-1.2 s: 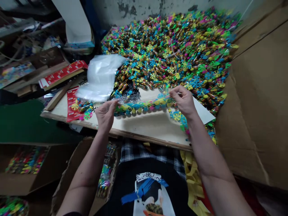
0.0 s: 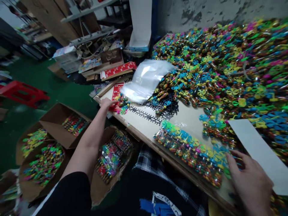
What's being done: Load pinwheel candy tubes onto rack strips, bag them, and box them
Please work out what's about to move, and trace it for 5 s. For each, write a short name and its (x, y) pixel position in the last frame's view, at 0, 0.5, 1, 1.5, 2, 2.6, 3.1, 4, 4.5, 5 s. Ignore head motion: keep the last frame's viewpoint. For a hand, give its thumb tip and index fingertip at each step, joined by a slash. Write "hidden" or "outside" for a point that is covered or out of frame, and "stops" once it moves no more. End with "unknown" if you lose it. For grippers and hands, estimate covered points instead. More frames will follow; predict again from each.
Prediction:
red sticker sheet with yellow backing: (117, 97) (112, 96) (139, 102) (191, 152) (195, 155) (212, 160) (193, 161) (187, 159) (144, 120) hidden
red product sticker: hidden hidden (144, 89) (198, 147) (200, 149) (224, 159) (216, 163) (203, 168) (249, 168) (200, 148)
left hand: (117, 102)/(111, 103) (106, 97)/(106, 98) (133, 103)/(131, 108) (182, 146)/(180, 136) (190, 155)/(189, 139) (216, 174)/(205, 166) (200, 168)/(202, 170) (197, 169)/(199, 172) (149, 123)/(144, 120) unknown
right hand: (226, 153)/(225, 152) (216, 151)/(215, 149) (186, 145)/(185, 141) (197, 159)/(195, 154) (204, 164)/(197, 157) (225, 171)/(221, 164) (209, 172)/(201, 165) (208, 166)/(200, 167) (269, 174)/(258, 174) (196, 151)/(191, 148)

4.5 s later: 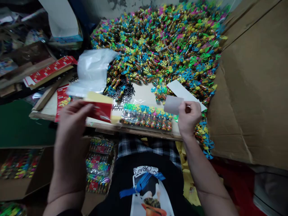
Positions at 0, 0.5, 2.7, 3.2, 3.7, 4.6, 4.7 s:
clear bag of pinwheel candy tubes: (147, 117) (147, 117) (87, 176) (67, 206) (80, 175) hidden hidden
red sticker sheet with yellow backing: (98, 108) hidden (68, 107) stops
red product sticker: (174, 105) (151, 110) (91, 176) (70, 195) hidden hidden hidden
black plastic rack strip: (105, 107) (105, 107) (105, 107) (105, 107) (105, 107) (110, 110) (117, 114)
right hand: (180, 102)/(178, 106) (149, 113)/(147, 113) (85, 162)/(92, 154) (103, 151)/(108, 143) (106, 153)/(112, 145) (136, 128)/(136, 126) (138, 124)/(138, 122)

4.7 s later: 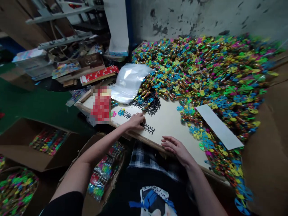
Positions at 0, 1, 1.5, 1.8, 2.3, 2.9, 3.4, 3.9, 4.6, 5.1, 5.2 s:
black plastic rack strip: (140, 123) (163, 126) (168, 130) (172, 132) (170, 131) (172, 136) (174, 137) (178, 139) (173, 135) (169, 132) (169, 132)
candy tube with blue pinwheel: hidden (176, 116) (179, 117) (183, 117) (181, 117) (181, 119) (181, 119) (182, 119) (177, 116) (185, 116) (184, 116)
left hand: (142, 128)/(143, 123) (172, 115)/(169, 111) unknown
right hand: (165, 141)/(162, 138) (179, 122)/(178, 120) (179, 118)/(178, 115) (181, 117)/(182, 115) (179, 118)/(179, 115) (181, 120)/(180, 116) (182, 122)/(180, 117) (186, 121)/(184, 116) (182, 119)/(181, 113) (184, 118)/(183, 114) (183, 118)/(183, 114)

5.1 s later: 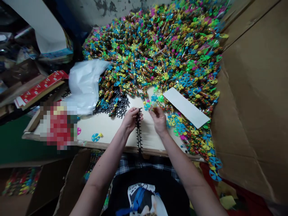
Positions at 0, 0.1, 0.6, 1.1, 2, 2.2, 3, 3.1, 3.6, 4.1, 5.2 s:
black plastic rack strip: (139, 132) (139, 132) (144, 133) (144, 132) (144, 130) (143, 130) (137, 131) (137, 131) (137, 131) (143, 135) (147, 132)
candy tube with blue pinwheel: (152, 109) (151, 108) (147, 110) (148, 109) (150, 107) (150, 108) (143, 112) (143, 112) (143, 112) (144, 111) (149, 109)
candy tube with blue pinwheel: hidden hidden (143, 98) (144, 101) (142, 107) (141, 107) (139, 111) (139, 111) (139, 111) (140, 111) (145, 110)
candy tube with green pinwheel: hidden hidden hidden hidden hidden (156, 99) (150, 98) (150, 95) (151, 116) (146, 115) (150, 114)
candy tube with blue pinwheel: hidden hidden hidden hidden hidden hidden (133, 91) (133, 91) (125, 99) (135, 116) (138, 112)
left hand: (142, 109)/(138, 112) (142, 108)/(138, 111) (150, 108)/(145, 110) (140, 102)/(144, 100) (146, 111)/(146, 109) (144, 112)/(146, 109) (129, 95)/(136, 91) (129, 92)/(136, 89) (130, 103)/(129, 98) (142, 117)/(138, 118) (135, 116)/(142, 113)

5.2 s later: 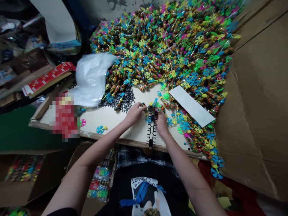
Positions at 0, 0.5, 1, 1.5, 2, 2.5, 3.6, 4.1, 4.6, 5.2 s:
candy tube with blue pinwheel: (143, 107) (141, 104) (147, 109) (148, 110) (150, 110) (150, 110) (149, 110) (151, 110) (150, 110) (148, 108)
candy tube with blue pinwheel: hidden hidden hidden (173, 116) (161, 112) (167, 116) (157, 116) (157, 115) (157, 115) (153, 113)
candy tube with blue pinwheel: hidden hidden hidden hidden (141, 86) hidden (145, 114) (143, 112) (150, 116) (147, 112)
left hand: (140, 111)/(147, 109) (143, 108)/(143, 107) (148, 112)/(149, 110) (149, 113)/(149, 111) (140, 101)/(142, 99) unknown
right hand: (156, 113)/(151, 110) (154, 114)/(152, 109) (153, 114)/(151, 109) (155, 114)/(151, 110) (164, 110)/(159, 110) (162, 119)/(161, 115) (156, 122)/(154, 117) (154, 120)/(154, 115) (156, 121)/(154, 114) (164, 102)/(163, 100)

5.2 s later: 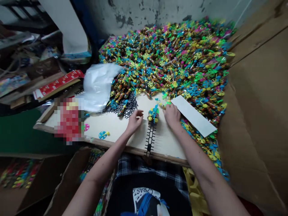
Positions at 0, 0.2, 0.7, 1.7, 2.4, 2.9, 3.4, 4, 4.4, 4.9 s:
candy tube with blue pinwheel: (167, 107) (165, 109) (160, 131) (156, 124) (155, 127) (156, 126) (157, 127) stops
candy tube with blue pinwheel: hidden (126, 103) (136, 112) (148, 124) (148, 126) (149, 126) (150, 125) (150, 125) (150, 125) (152, 128)
candy tube with yellow pinwheel: hidden hidden (171, 123) (171, 123) (171, 123) (171, 123) (170, 119) (178, 123) (162, 132) (160, 137)
candy tube with green pinwheel: hidden hidden (164, 107) (164, 107) (164, 107) (164, 107) (164, 107) (158, 101) (140, 127) (145, 132)
left hand: (142, 117)/(143, 113) (129, 107)/(129, 105) (137, 115)/(137, 115) (149, 128)/(148, 123) (149, 129)/(149, 125) (149, 128)/(150, 126) (145, 107)/(147, 106) (155, 104)/(156, 104) (147, 131)/(144, 130) (155, 133)/(151, 133)
right hand: (165, 110)/(164, 108) (164, 110)/(165, 109) (158, 132)/(157, 131) (155, 129)/(154, 125) (154, 130)/(152, 126) (156, 131)/(153, 126) (173, 122)/(166, 121) (171, 129)/(170, 125) (160, 135)/(158, 131) (159, 135)/(157, 132)

